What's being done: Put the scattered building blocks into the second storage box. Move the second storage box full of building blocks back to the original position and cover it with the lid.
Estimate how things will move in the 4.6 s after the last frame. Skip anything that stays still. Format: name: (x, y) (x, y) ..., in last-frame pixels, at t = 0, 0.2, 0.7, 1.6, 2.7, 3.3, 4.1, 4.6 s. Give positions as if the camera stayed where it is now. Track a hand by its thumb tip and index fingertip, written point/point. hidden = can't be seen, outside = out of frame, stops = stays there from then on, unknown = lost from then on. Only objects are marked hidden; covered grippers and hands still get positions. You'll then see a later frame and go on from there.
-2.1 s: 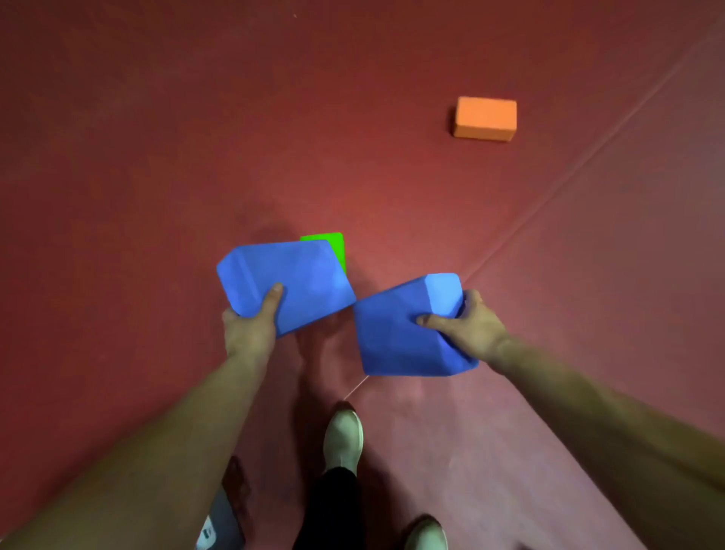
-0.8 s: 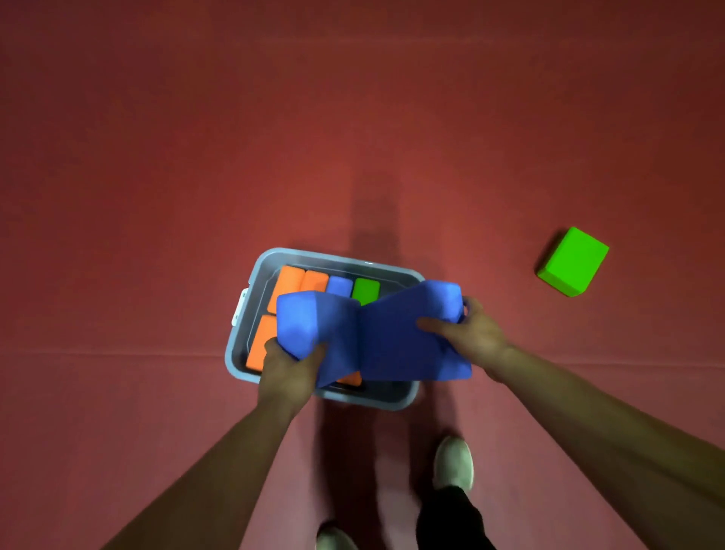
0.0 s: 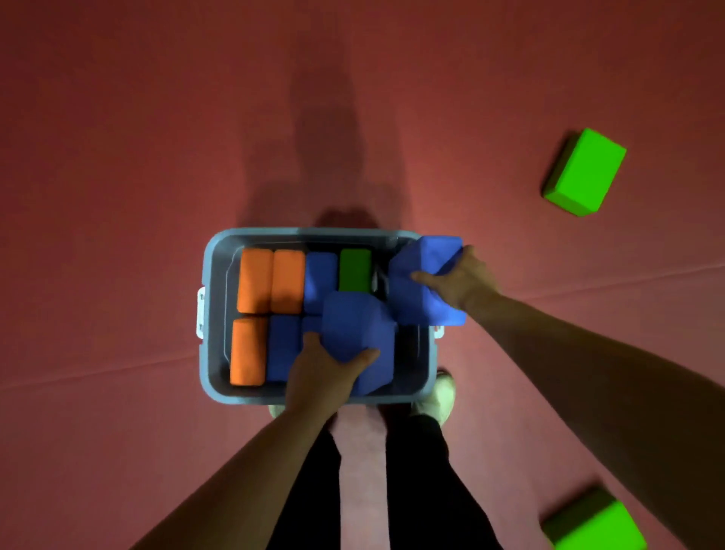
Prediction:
blue foam block: (358, 338) (361, 343) (390, 358) (407, 363) (402, 350) outside stops
blue foam block: (426, 280) (419, 276) (396, 281) stops
gray storage box: (318, 315) (318, 315) (318, 315) (318, 315) (318, 315) (318, 315) (346, 312) (285, 302)
left hand: (376, 349)/(330, 342) (381, 357)/(336, 344) (424, 380)/(368, 345) (417, 345)/(376, 327) (391, 344)/(393, 349) (327, 308)/(323, 327) (202, 318)/(198, 328) outside
right hand: (411, 273)/(462, 256) (404, 267)/(451, 258) (414, 282)/(425, 287) (424, 315)/(428, 324) (402, 332)/(400, 335) (405, 311)/(409, 317) (435, 299)/(436, 289) (344, 233)/(371, 215)

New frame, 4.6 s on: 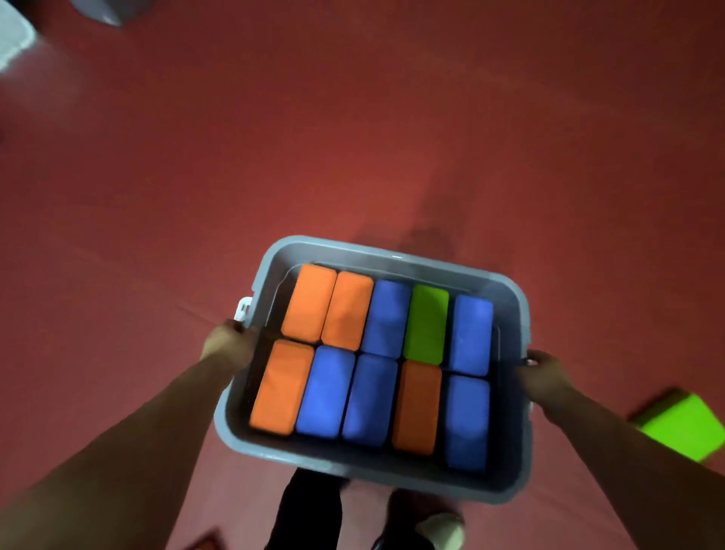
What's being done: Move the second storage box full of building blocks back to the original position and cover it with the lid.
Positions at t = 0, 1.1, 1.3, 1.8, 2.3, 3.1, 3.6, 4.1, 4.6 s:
gray storage box: (376, 366) outside outside outside outside outside outside outside outside
left hand: (251, 328)/(243, 335) outside outside outside outside outside outside outside outside
right hand: (496, 369)/(513, 367) outside outside outside outside outside outside outside outside

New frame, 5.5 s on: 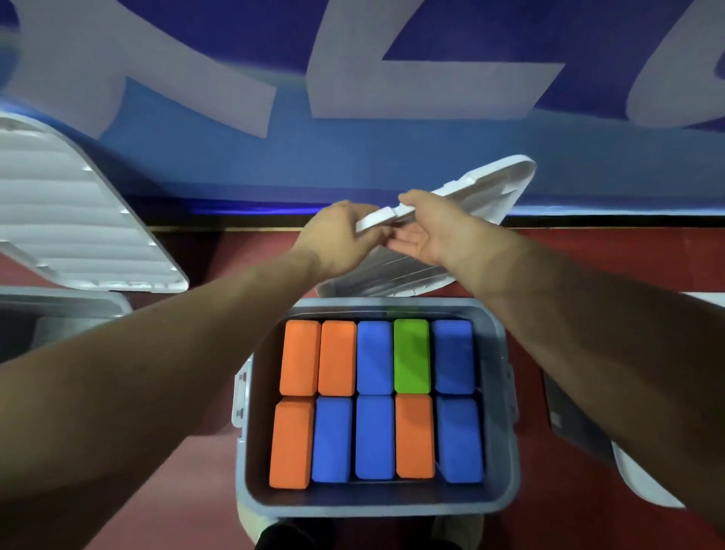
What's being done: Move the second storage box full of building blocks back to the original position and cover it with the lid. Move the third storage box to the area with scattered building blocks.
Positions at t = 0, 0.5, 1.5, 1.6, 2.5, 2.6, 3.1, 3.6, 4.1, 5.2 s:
white plastic box lid: (436, 227) (436, 312) (381, 393) (383, 391) (379, 383) (378, 384) (373, 388) (374, 378) stops
left hand: (389, 224)/(387, 232) (319, 279)/(317, 265) (250, 443)/(234, 431) (250, 441)/(239, 434) (272, 395)/(246, 399) (272, 393)/(242, 394) (258, 397)/(255, 411) (315, 396)/(273, 366) outside/(32, 530) unknown
right hand: (397, 202)/(392, 204) (501, 342)/(508, 340) (500, 416)/(508, 406) (507, 418)/(510, 411) (496, 400)/(508, 404) (496, 399)/(512, 397) (498, 398)/(509, 379) (448, 394)/(466, 376) outside/(425, 539) unknown

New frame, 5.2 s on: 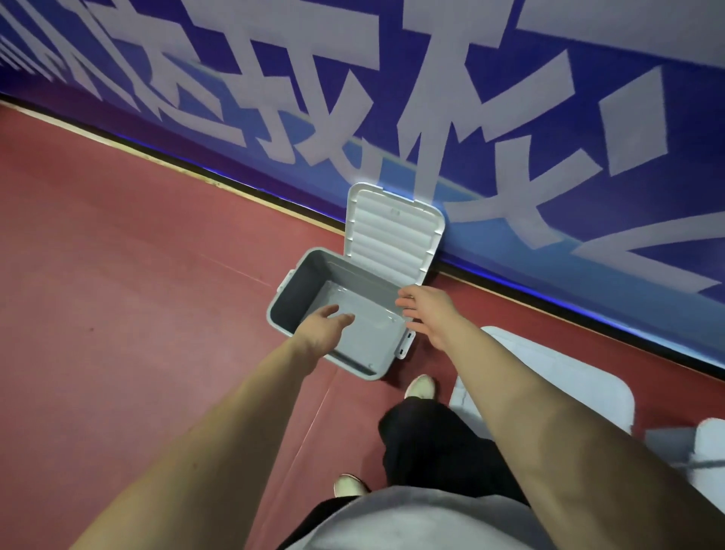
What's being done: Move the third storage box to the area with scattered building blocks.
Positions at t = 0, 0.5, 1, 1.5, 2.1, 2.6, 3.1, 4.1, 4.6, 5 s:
gray storage box: (342, 313) (342, 313) (342, 324) (343, 325) (309, 358) (204, 443) outside outside outside outside
left hand: (351, 314)/(340, 305) (339, 280)/(329, 283) (325, 323)/(315, 323) (309, 343)/(304, 350) (267, 380)/(270, 380) (126, 516)/(114, 517) outside unknown
right hand: (401, 291)/(396, 295) (387, 257)/(384, 260) (384, 284)/(384, 282) (390, 281)/(376, 280) (342, 293)/(335, 288) (176, 385)/(165, 370) outside outside unknown

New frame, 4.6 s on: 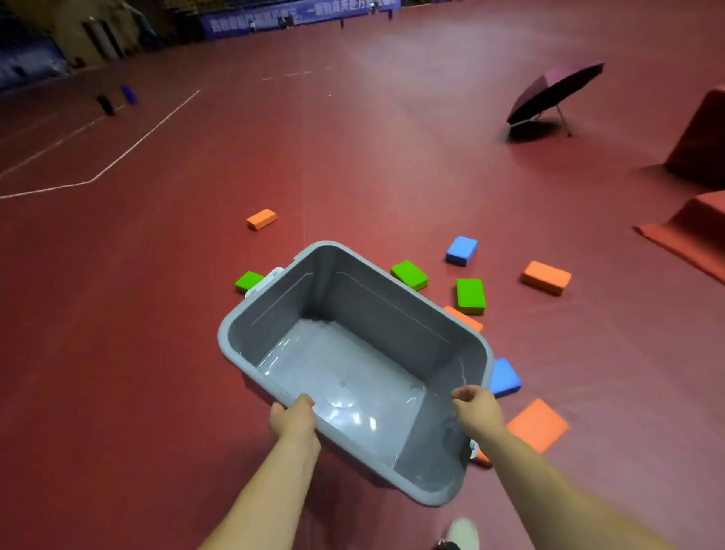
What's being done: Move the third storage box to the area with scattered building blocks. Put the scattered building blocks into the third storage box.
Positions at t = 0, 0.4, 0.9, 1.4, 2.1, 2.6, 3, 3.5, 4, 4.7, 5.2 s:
gray storage box: (356, 372) (350, 281) (357, 279) (366, 308) (373, 319) stops
orange foam block: (481, 457) (481, 457) (481, 457) (481, 457) (481, 457) (481, 457) (481, 457) (468, 441) (463, 421) (465, 326) (385, 276)
orange foam block: (537, 426) (537, 426) (537, 426) (537, 426) (537, 426) (537, 426) (537, 426) (537, 432) (539, 423) (511, 339) (428, 284)
left hand: (311, 402)/(300, 397) (327, 294)/(319, 295) (331, 285)/(326, 284) (346, 323)/(341, 324) (384, 329)/(372, 320) (476, 389)/(470, 385) (489, 422)/(481, 414) (493, 434)/(483, 429) (473, 410)/(471, 402) (457, 321)/(447, 322) (378, 272)/(373, 277)
right hand: (454, 407)/(448, 401) (429, 288)/(441, 281) (401, 283)/(404, 281) (402, 320)/(402, 314) (419, 344)/(423, 344) (498, 406)/(502, 409) (522, 435)/(519, 448) (518, 431)/(513, 446) (526, 421)/(520, 432) (508, 343)/(506, 347) (429, 285)/(428, 289)

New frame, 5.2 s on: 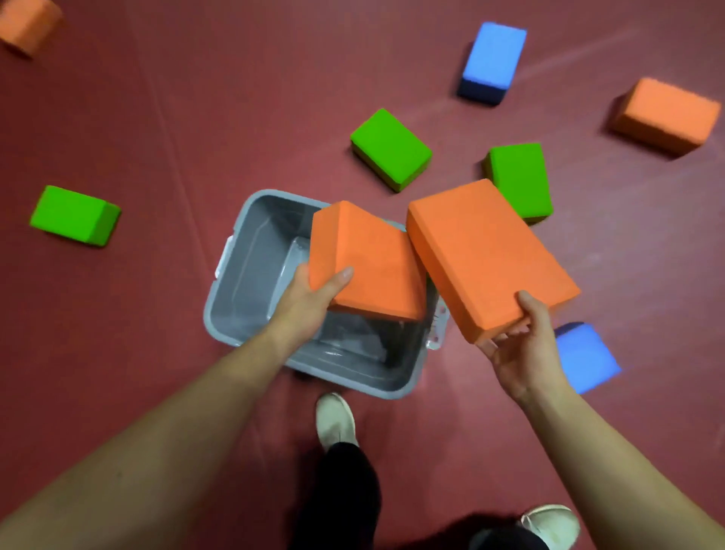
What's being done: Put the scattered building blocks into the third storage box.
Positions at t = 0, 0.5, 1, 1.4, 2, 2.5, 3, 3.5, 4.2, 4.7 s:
orange foam block: (366, 262) (265, 289) (269, 295) (268, 297) (262, 298) (262, 298) hidden hidden hidden hidden
orange foam block: (489, 260) (337, 304) (315, 312) (304, 307) (303, 306) (303, 306) (303, 306) hidden hidden hidden
orange foam block: (503, 260) (503, 260) (503, 260) (503, 260) (503, 260) (503, 260) (503, 260) (503, 260) (502, 236) (481, 220)
blue foam block: (586, 356) (586, 356) (586, 356) (586, 356) (586, 356) (586, 356) (586, 356) (567, 361) (600, 288) (580, 275)
left hand: (347, 269)/(331, 268) (270, 311)/(241, 294) (274, 321)/(247, 300) (266, 311)/(245, 297) (304, 291)/(288, 270) (514, 321)/(492, 300) (565, 319)/(542, 303) (533, 296)/(521, 251) (516, 255)/(534, 237) (500, 234)/(480, 199)
right hand: (511, 296)/(514, 314) (319, 297)/(358, 303) (293, 308)/(328, 308) (283, 309)/(312, 303) (345, 319)/(352, 316) (583, 342)/(585, 346) (622, 359)/(626, 360) (576, 344)/(585, 338) (599, 290)/(628, 286) (569, 267)/(596, 276)

